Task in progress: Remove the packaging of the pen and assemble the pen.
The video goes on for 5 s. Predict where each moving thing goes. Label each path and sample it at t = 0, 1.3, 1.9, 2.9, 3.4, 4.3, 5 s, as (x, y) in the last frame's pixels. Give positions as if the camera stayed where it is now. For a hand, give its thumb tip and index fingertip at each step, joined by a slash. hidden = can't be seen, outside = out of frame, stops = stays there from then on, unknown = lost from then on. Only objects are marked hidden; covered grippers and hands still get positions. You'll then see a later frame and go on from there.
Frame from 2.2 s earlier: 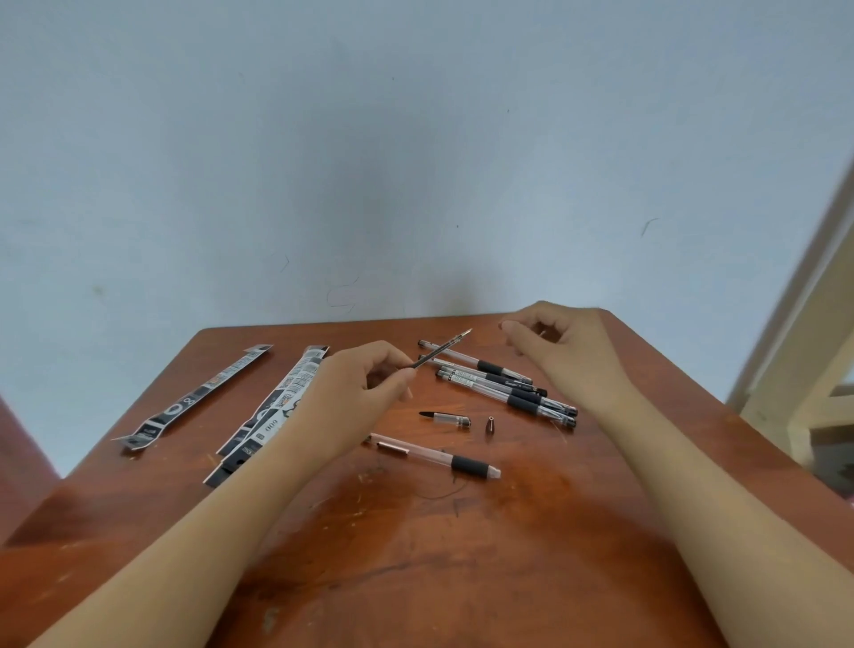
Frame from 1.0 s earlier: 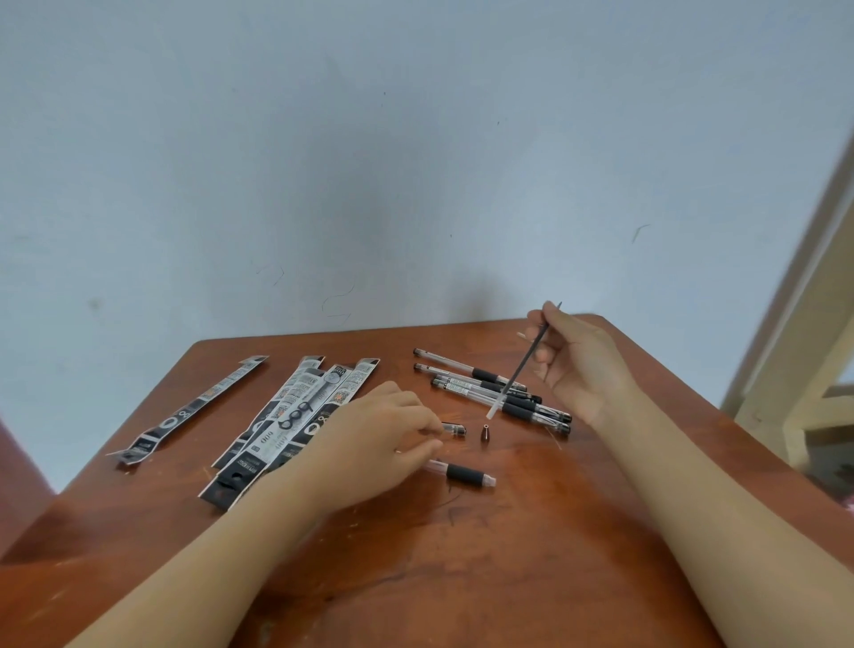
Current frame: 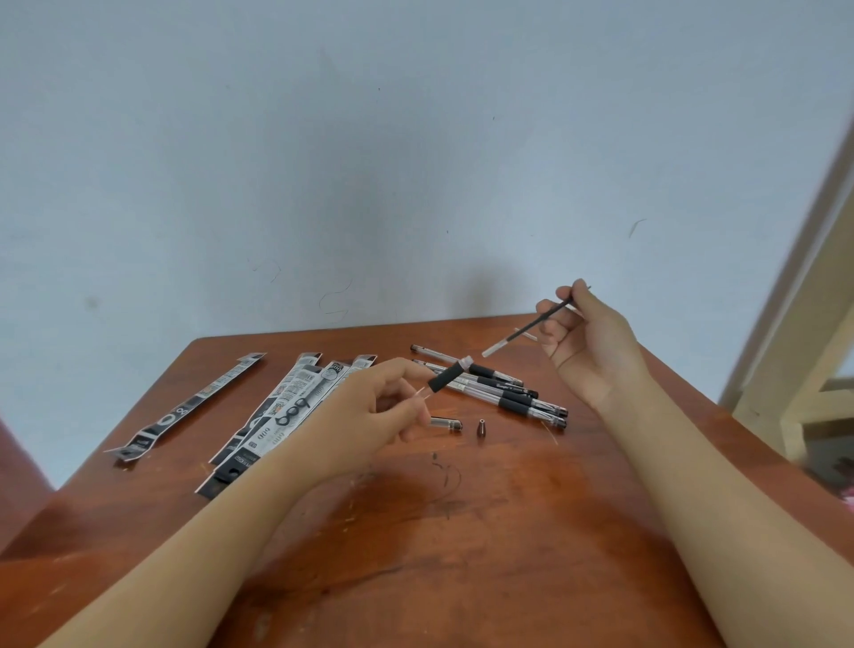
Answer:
black ink refill: (535, 321) (464, 349) hidden hidden hidden hidden hidden
clear pen with black grip: (422, 393) (414, 385) (405, 382) (410, 391) (411, 394) stops
metal pen tip cone: (480, 428) (480, 428) hidden (477, 356) (472, 364) (468, 373) (464, 383)
left hand: (425, 399)/(448, 381) (417, 388)/(439, 373) (411, 384)/(434, 370) (418, 393)/(438, 376) (419, 396)/(438, 377) (418, 399)/(439, 377) (422, 403)/(445, 387)
right hand: (573, 279)/(558, 290) (465, 344)/(449, 347) (457, 433)/(463, 423) (468, 363)/(468, 352) (464, 369)/(462, 361) (463, 372)/(462, 360) (453, 376)/(462, 387)

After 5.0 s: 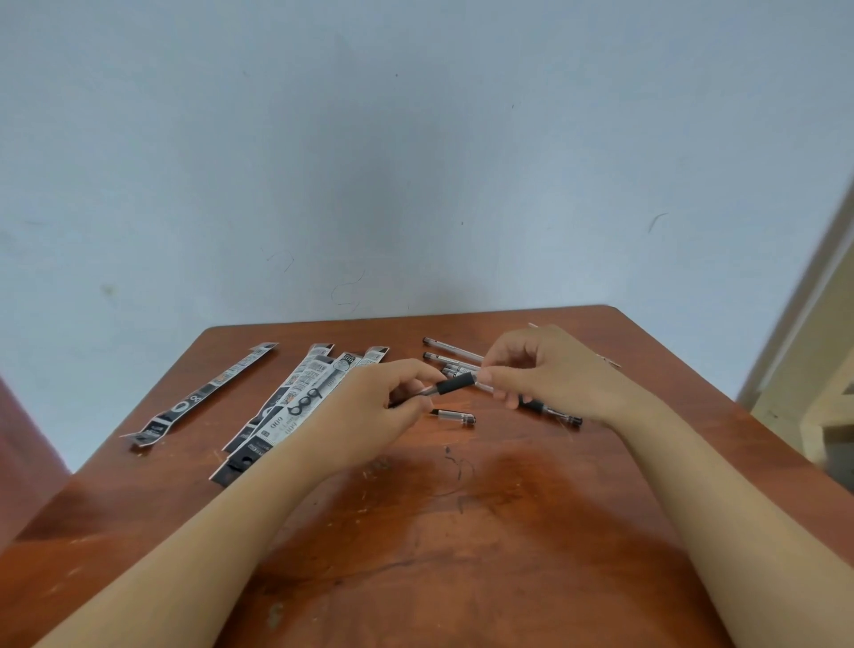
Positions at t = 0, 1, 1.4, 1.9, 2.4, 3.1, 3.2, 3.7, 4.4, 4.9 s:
clear pen with black grip: (430, 390) (428, 388) (429, 383) (426, 366) (361, 355) (389, 371) (391, 374) (403, 386) stops
clear pen cap with black clip: (454, 417) (454, 417) (454, 417) (454, 417) (444, 416) (459, 375) (459, 378) (465, 383) (470, 384) hidden
left hand: (436, 396)/(460, 380) (432, 390)/(453, 371) (419, 379)/(438, 361) (396, 374)/(423, 365) (359, 349)/(374, 338) (387, 371)/(399, 365) (391, 380)/(397, 366) (400, 387)/(410, 373) (401, 391)/(416, 375) (408, 384)/(419, 373)
right hand: (468, 369)/(477, 381) (473, 367)/(472, 372) (467, 358)/(482, 385) (463, 351)/(475, 393) (440, 411)/(439, 394) (449, 369)/(447, 359) (446, 375)/(441, 361) (452, 383)/(443, 378) (455, 380)/(442, 377) (451, 375)/(440, 368)

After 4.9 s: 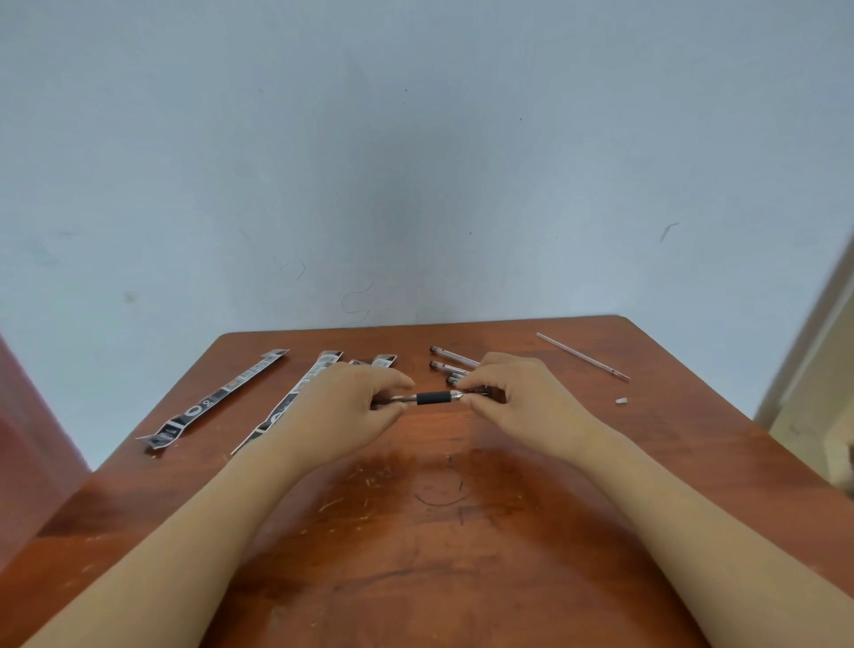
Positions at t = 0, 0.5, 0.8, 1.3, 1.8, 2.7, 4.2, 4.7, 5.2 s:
clear pen with black grip: (412, 398) (365, 435) (376, 459) stops
clear pen with black grip: hidden hidden (514, 408) (508, 407) (503, 405) (447, 369) (420, 395) (359, 369) (382, 381)
clear pen cap with black clip: hidden hidden hidden hidden hidden (505, 370) (461, 392) (479, 387) (479, 423)
left hand: (412, 392)/(424, 382) (378, 396)/(356, 415) (394, 418)/(373, 429) (416, 420)/(372, 438) (451, 404)/(453, 371) (396, 368)/(407, 369) (429, 388)/(420, 424) (390, 363)/(400, 365) (394, 376)/(404, 377)
right hand: (455, 385)/(444, 378) (434, 422)/(436, 413) (415, 435)/(428, 413) (445, 396)/(452, 383) (500, 398)/(501, 394) (484, 378)/(476, 375) (438, 391)/(444, 404) (476, 390)/(461, 382) (470, 430)/(466, 420)

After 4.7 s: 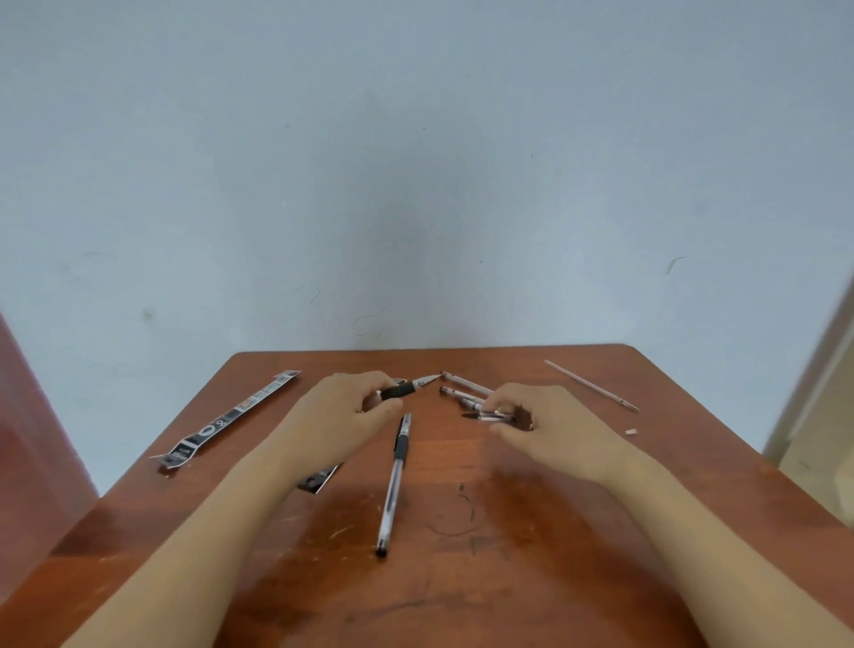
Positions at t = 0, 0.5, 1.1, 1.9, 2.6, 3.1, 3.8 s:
clear pen with black grip: (375, 395) (396, 407) (401, 414) (422, 420) (421, 418) (419, 417) (405, 423)
clear pen cap with black clip: (491, 415) (492, 452) (482, 467) (491, 472) stops
metal pen tip cone: hidden hidden hidden (476, 417) (476, 410) (474, 409) (519, 451)
left hand: (404, 389)/(413, 392) (407, 402)/(416, 403) (414, 405)/(428, 403) (436, 415)/(455, 404) (434, 410)/(452, 408) (433, 412)/(445, 411) (426, 414)/(441, 390)
right hand: (488, 418)/(472, 410) (481, 459)/(477, 448) (470, 466)/(473, 449) (465, 396)/(472, 435) (466, 385)/(470, 420) (465, 394)/(466, 423) (516, 440)/(496, 445)

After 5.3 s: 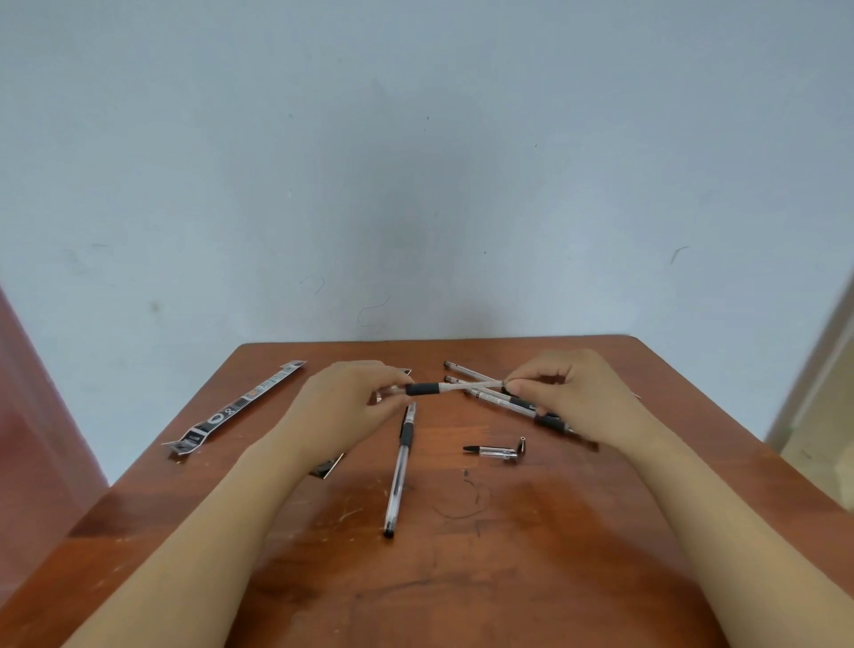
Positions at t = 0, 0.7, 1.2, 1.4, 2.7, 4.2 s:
clear pen with black grip: (394, 390) (477, 460) (503, 504) (501, 505) (487, 509) (487, 509)
empty clear refill: (470, 385) (621, 351) (606, 367) (605, 367) (616, 374) (616, 374)
black and white refill wrapper: hidden (318, 432) (318, 432) (318, 432) (348, 402) (446, 373)
left hand: (410, 386)/(420, 375) (498, 451)/(514, 440) (522, 498)/(538, 485) (522, 500)/(535, 485) (376, 410)/(367, 404) (417, 382)/(433, 355)
right hand: (505, 383)/(502, 391) (665, 361)/(654, 365) (657, 387)/(646, 381) (657, 389)/(644, 383) (425, 463)/(437, 425) (496, 361)/(501, 349)

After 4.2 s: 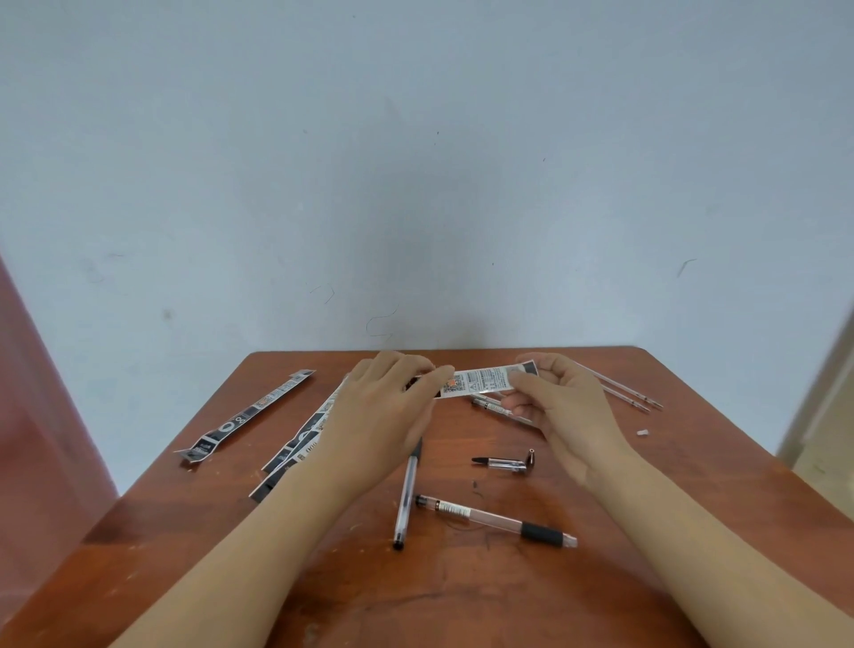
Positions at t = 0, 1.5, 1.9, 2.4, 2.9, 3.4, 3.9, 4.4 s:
black and white refill wrapper: (456, 385) (440, 396) (438, 393) (437, 390) (438, 390) (439, 393) (397, 376) (316, 365)
left hand: (426, 393)/(443, 366) (424, 425)/(437, 385) (423, 416)/(436, 380) (423, 408)/(435, 374) (424, 404)/(437, 374) (431, 402)/(439, 374) (390, 388)/(399, 359) (318, 366)/(315, 345)
right hand: (505, 372)/(510, 360) (534, 368)/(531, 340) (512, 371)/(510, 373) (504, 375)/(496, 375) (500, 378)/(495, 373) (496, 379)/(494, 378) (557, 341)/(561, 342) (574, 341)/(582, 347)

